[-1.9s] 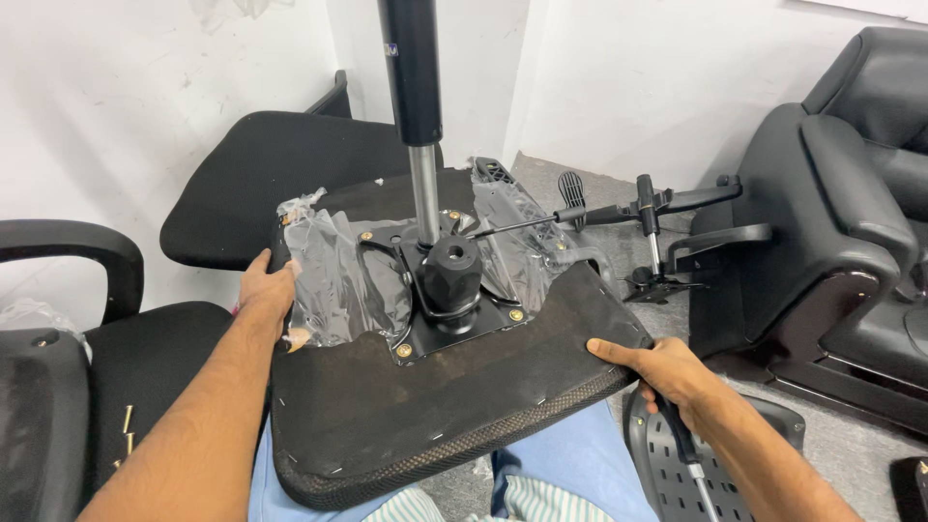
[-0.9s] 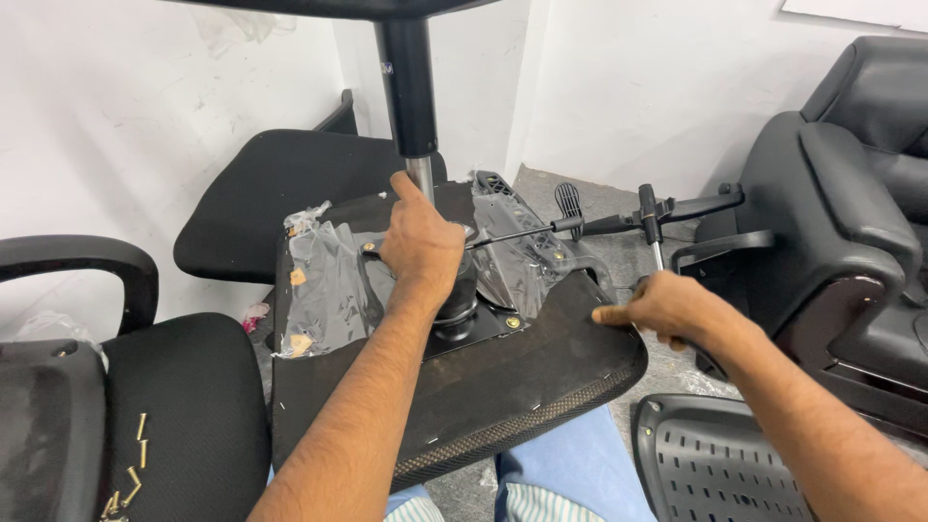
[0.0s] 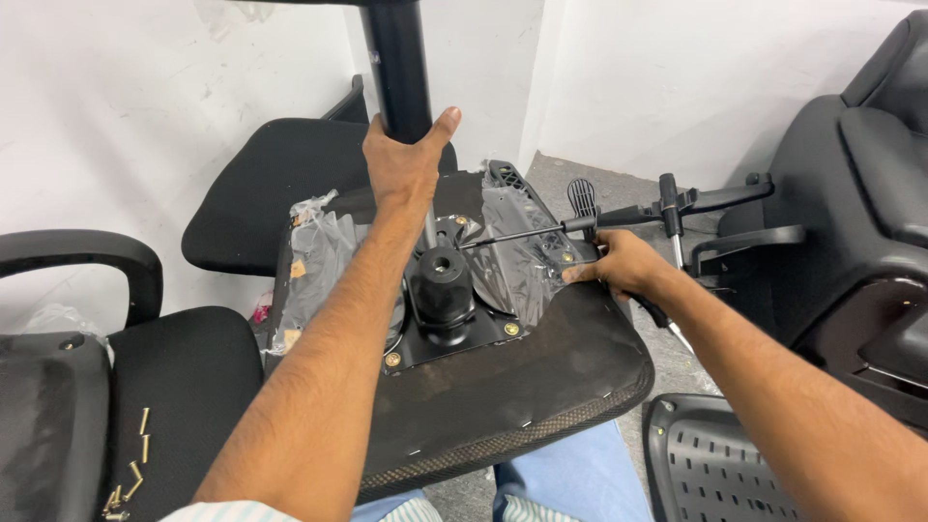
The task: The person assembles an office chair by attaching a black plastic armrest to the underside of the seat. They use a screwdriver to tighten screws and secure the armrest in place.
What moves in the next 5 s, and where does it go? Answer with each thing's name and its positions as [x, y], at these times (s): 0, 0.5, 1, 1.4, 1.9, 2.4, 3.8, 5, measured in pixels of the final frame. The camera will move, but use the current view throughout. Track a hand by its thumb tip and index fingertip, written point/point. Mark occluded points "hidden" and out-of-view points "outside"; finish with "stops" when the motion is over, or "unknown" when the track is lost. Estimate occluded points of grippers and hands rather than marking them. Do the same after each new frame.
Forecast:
black office chair seat assembly with gas lift and armrest: [447, 312] [430, 295] [423, 284] [423, 290] [414, 293] stops
black-handled screwdriver: [668, 323] [674, 402] hidden hidden hidden hidden [660, 423] [659, 419]
left hand: [458, 112]/[425, 121] [455, 106]/[438, 108] [444, 119]/[429, 120] [449, 184]/[397, 152] [430, 267]/[375, 235] [422, 263]/[367, 227] [520, 322]/[523, 313] [526, 323]/[521, 311]
right hand: [565, 278]/[589, 252] [551, 310]/[600, 298] [545, 318]/[601, 311] [544, 316]/[600, 310] [542, 318]/[598, 312] [534, 318]/[589, 313] [543, 319]/[593, 309] [547, 316]/[597, 304]

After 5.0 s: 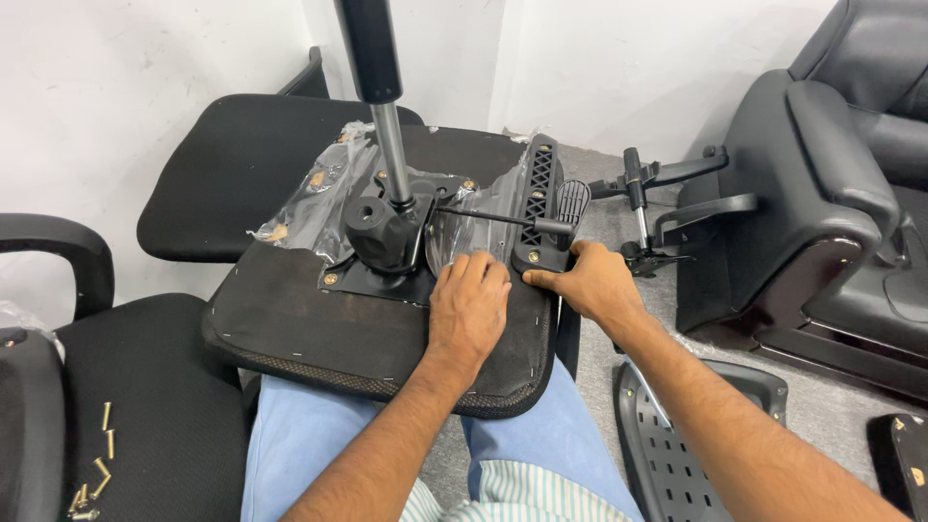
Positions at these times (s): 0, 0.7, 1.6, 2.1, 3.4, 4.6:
black-handled screwdriver: [635, 368] [636, 371] [638, 372] [637, 372] [641, 340] [561, 193]
left hand: [508, 286]/[503, 275] [503, 282]/[504, 285] [505, 290]/[514, 282] [520, 288]/[523, 283] [540, 303]/[534, 283] [551, 314]/[536, 286]
right hand: [527, 280]/[573, 268] [528, 280]/[574, 267] [527, 283]/[572, 273] [527, 281]/[571, 271] [578, 238]/[591, 247] [553, 149]/[572, 126]

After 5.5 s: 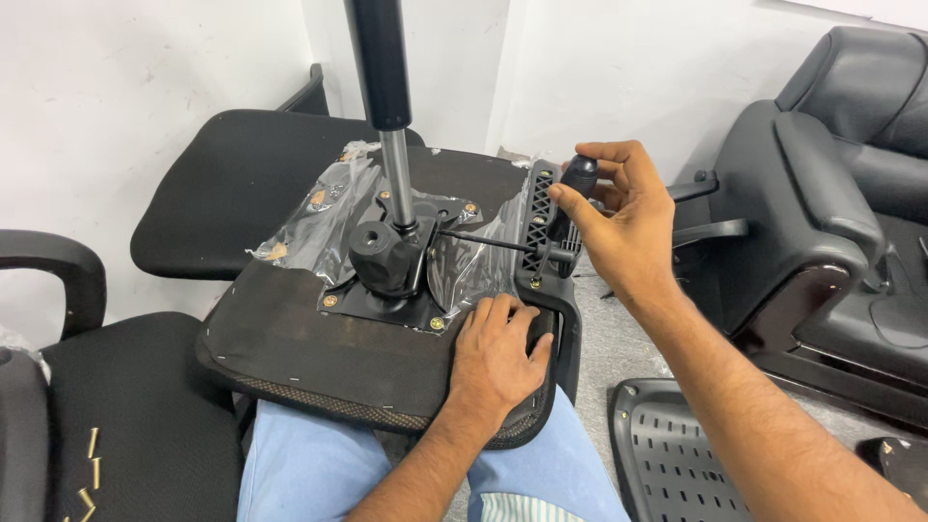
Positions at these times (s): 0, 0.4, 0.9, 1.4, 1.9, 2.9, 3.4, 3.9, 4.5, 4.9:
left hand: [548, 338]/[534, 314] [548, 337]/[533, 312] [547, 337]/[532, 313] [546, 338]/[532, 313] [544, 334]/[529, 312] [524, 267]/[501, 231] [528, 273]/[500, 236] stops

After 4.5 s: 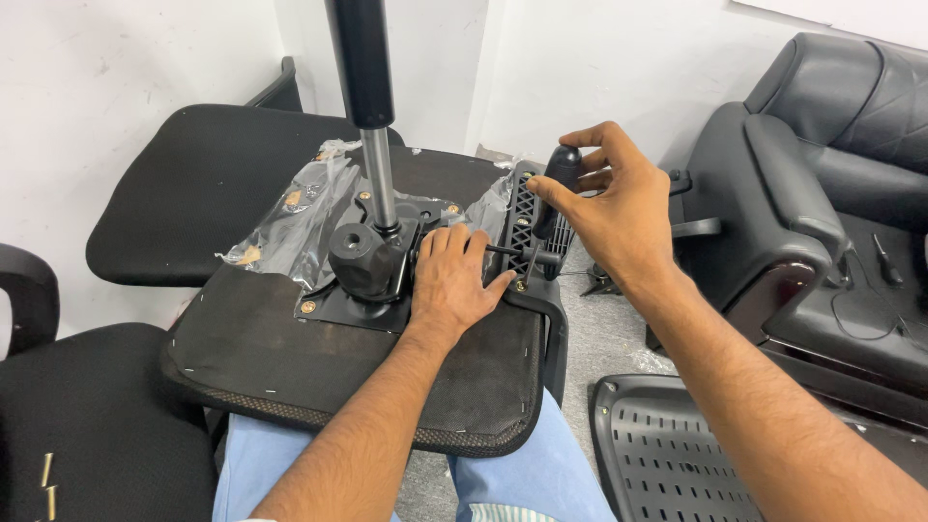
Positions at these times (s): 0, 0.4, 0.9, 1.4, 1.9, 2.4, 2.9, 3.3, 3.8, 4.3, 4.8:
right hand: [532, 186]/[566, 150] [534, 184]/[568, 150] [548, 182]/[574, 153] [563, 221]/[566, 219] [546, 237]/[557, 238] [550, 252]/[539, 245] [554, 230]/[555, 240] [560, 225]/[553, 233] [550, 230]/[523, 253] [553, 237]/[557, 232] [557, 239]/[558, 232]

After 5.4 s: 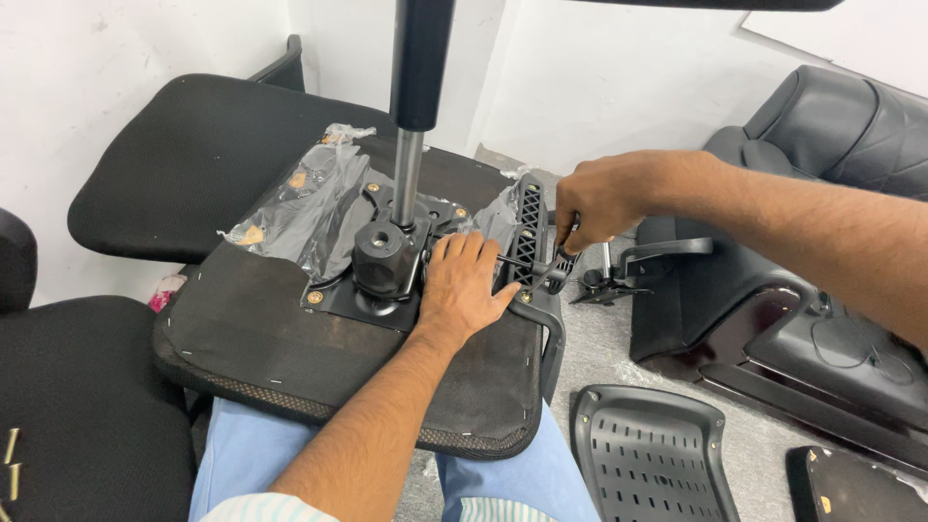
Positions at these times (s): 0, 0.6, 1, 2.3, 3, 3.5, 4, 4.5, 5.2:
right hand: [573, 254]/[577, 247] [563, 256]/[562, 254] [569, 249]/[552, 246] [572, 250]/[592, 249] [569, 256]/[587, 244] [579, 247]/[589, 250] [580, 255]/[568, 261] [581, 254]/[599, 253] [579, 247]/[579, 249]

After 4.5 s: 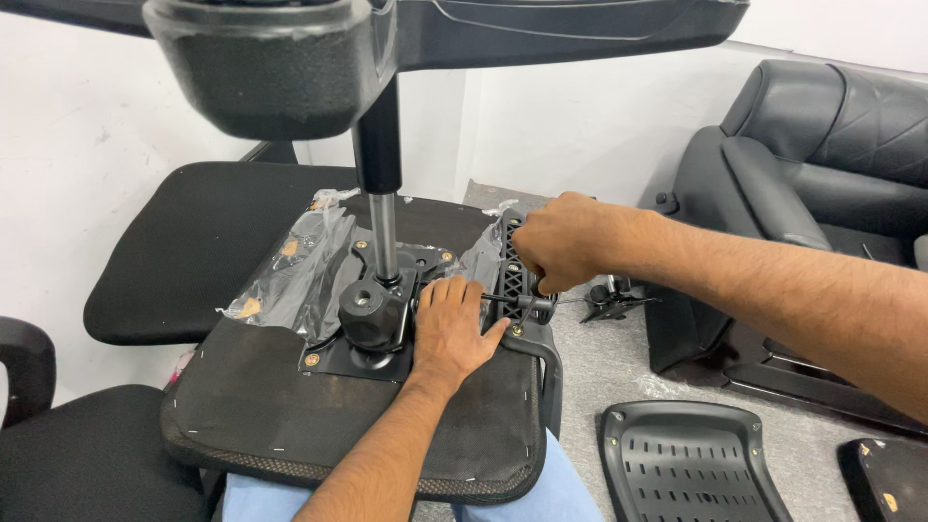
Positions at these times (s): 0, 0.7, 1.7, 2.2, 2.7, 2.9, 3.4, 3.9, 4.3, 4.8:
right hand: [555, 278]/[572, 274] [552, 272]/[553, 274] [552, 275]/[571, 267] [551, 277]/[571, 273] [538, 276]/[568, 273] [545, 276]/[562, 266] [557, 277]/[580, 278] [548, 280]/[549, 275] [556, 267]/[569, 270] [557, 278]/[571, 275]

